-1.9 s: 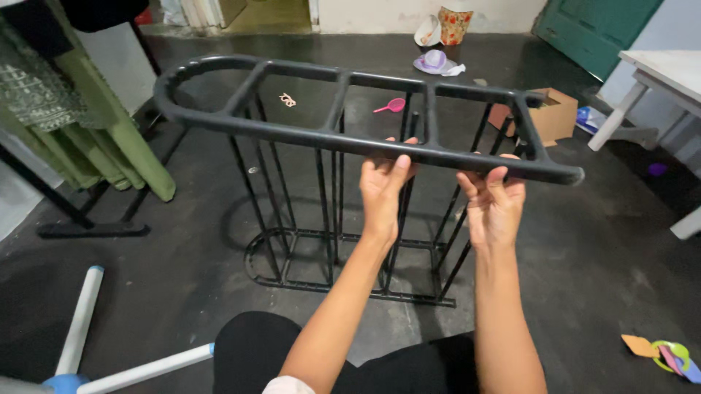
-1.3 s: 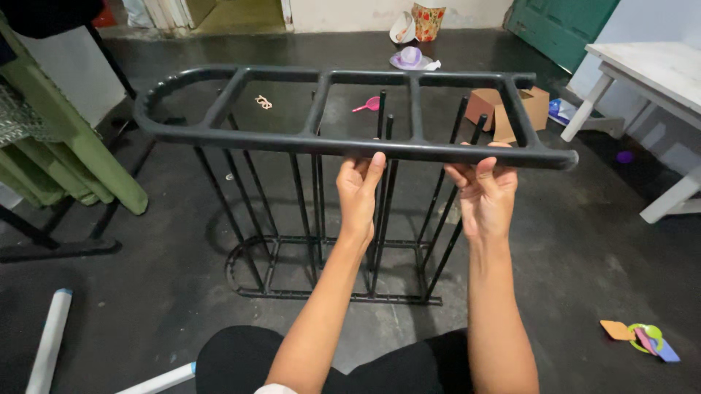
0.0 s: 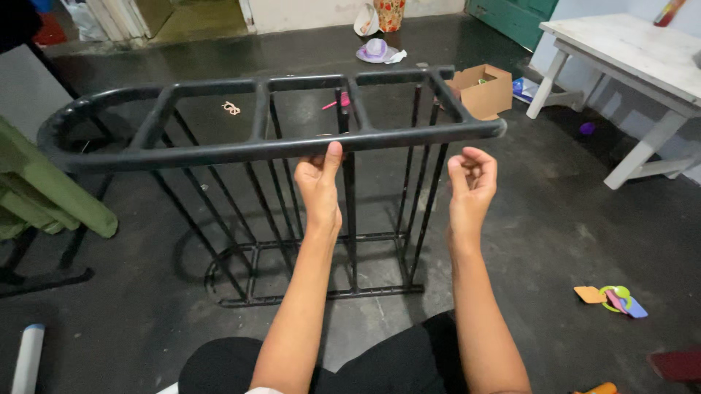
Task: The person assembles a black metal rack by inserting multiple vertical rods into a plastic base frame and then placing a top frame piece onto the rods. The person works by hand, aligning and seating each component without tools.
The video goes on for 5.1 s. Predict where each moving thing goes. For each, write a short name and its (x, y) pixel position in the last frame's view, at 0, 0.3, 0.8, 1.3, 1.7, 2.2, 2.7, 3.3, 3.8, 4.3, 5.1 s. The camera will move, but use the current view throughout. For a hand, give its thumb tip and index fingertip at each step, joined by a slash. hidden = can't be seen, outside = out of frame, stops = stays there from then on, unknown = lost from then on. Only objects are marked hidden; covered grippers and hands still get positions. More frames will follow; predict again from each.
black ladder-shaped rack frame with a rounded end: (290, 116) (290, 119) (290, 119) (292, 117) (293, 115) (294, 115) (294, 116) (299, 114) (296, 114) (305, 121) (309, 119)
left hand: (336, 146)/(333, 144) (335, 150)/(330, 146) (330, 148)/(326, 146) (328, 146)/(326, 148) (327, 146)/(327, 147) (327, 145)/(327, 147) (328, 146)/(327, 148) (333, 149)/(331, 149) (331, 146)/(330, 147) (337, 151)/(345, 155) (318, 120)/(314, 111)
right hand: (454, 160)/(466, 150) (446, 150)/(453, 136) (465, 145)/(462, 135) (465, 146)/(461, 138) (467, 146)/(461, 138) (469, 146)/(465, 138) (466, 150)/(460, 140) (468, 152)/(464, 142) (465, 156)/(471, 142) (409, 164)/(400, 153) (403, 148)/(402, 140)

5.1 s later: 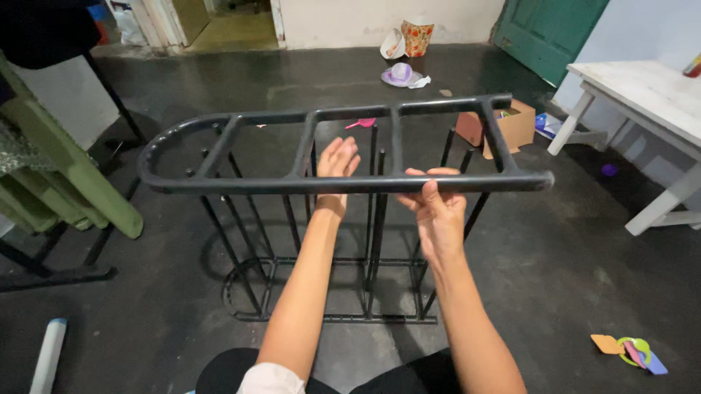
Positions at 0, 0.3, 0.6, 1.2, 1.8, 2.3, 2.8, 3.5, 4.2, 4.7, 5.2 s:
black ladder-shaped rack frame with a rounded end: (342, 148) (338, 148) (319, 150) (334, 147) (335, 146) (340, 141) (334, 149) stops
left hand: (347, 147)/(341, 137) (355, 127)/(357, 122) (351, 143)/(354, 131) (265, 202)/(268, 190) (288, 187)/(291, 177) (296, 190)/(297, 181) (296, 189)/(297, 180) (299, 193)/(293, 181) (300, 194)/(290, 180) (299, 194)/(290, 181) (300, 200)/(292, 184)
right hand: (432, 182)/(431, 174) (441, 187)/(436, 177) (449, 184)/(441, 175) (452, 179)/(445, 171) (443, 179)/(440, 173) (440, 188)/(439, 179) (439, 186)/(435, 179) (439, 187)/(436, 181) (435, 187)/(432, 182) stops

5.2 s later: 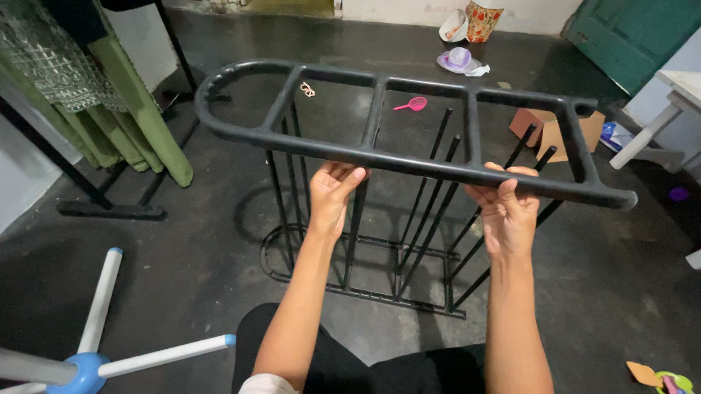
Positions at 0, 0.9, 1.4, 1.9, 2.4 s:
left hand: (362, 172)/(355, 155) (265, 152)/(263, 138) (262, 153)/(260, 142) (256, 154)/(257, 146) (254, 150)/(254, 138)

